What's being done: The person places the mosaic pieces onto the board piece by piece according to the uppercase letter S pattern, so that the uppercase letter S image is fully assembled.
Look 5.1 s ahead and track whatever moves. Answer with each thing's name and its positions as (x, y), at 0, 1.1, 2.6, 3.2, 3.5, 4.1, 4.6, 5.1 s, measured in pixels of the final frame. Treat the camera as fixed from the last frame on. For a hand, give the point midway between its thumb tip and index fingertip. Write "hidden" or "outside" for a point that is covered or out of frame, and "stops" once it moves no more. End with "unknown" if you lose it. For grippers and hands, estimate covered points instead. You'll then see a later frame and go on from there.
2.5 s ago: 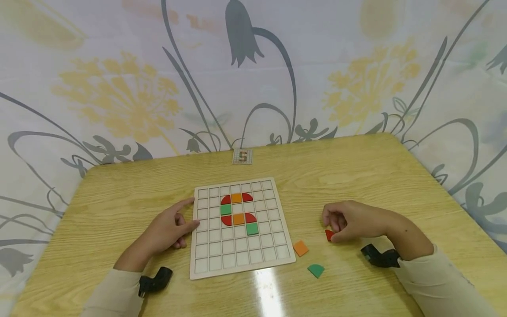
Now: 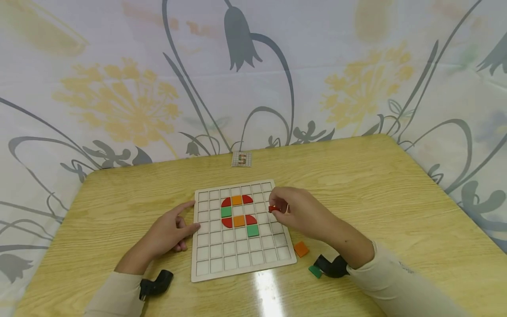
red quarter-circle tile: (273, 209) (251, 227) (254, 246) stops
right hand: (274, 212) (256, 230) (257, 246) (254, 245) (254, 246) (259, 234) (293, 214) (303, 243)

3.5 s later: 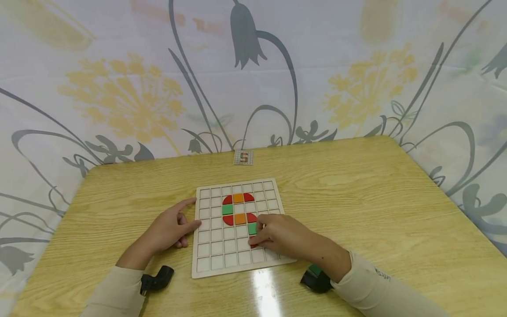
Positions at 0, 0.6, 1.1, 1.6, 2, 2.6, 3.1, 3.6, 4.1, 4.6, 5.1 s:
orange square tile: (302, 248) (302, 248) (302, 248) (302, 248) (302, 250) (302, 245) (298, 232) (269, 224) (244, 228) (238, 234) (240, 239)
right hand: (255, 244) (260, 232) (295, 213) (304, 242) (306, 249) (303, 245) (298, 234) (269, 226) (245, 229) (238, 236) (240, 239)

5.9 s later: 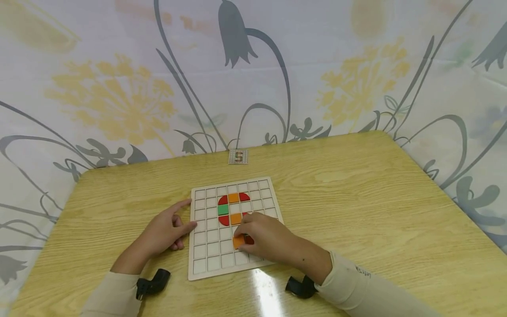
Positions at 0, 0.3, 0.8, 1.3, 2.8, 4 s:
green quarter-circle tile: hidden hidden hidden hidden (311, 268) (304, 257)
right hand: (239, 243) (239, 244) (239, 245) (241, 243) (310, 261) (303, 258)

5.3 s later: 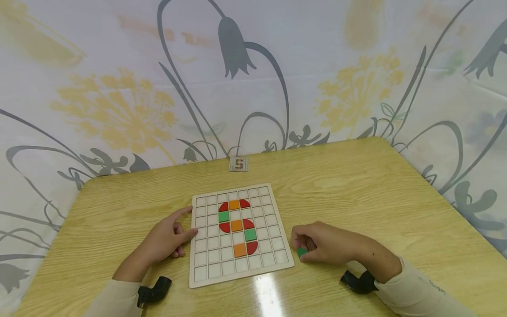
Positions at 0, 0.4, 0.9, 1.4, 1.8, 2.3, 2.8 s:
green quarter-circle tile: (302, 253) (299, 245) (265, 220) (238, 220) (228, 233) (225, 248) (227, 250)
right hand: (300, 255) (297, 247) (264, 224) (237, 224) (227, 233) (225, 246) (224, 249)

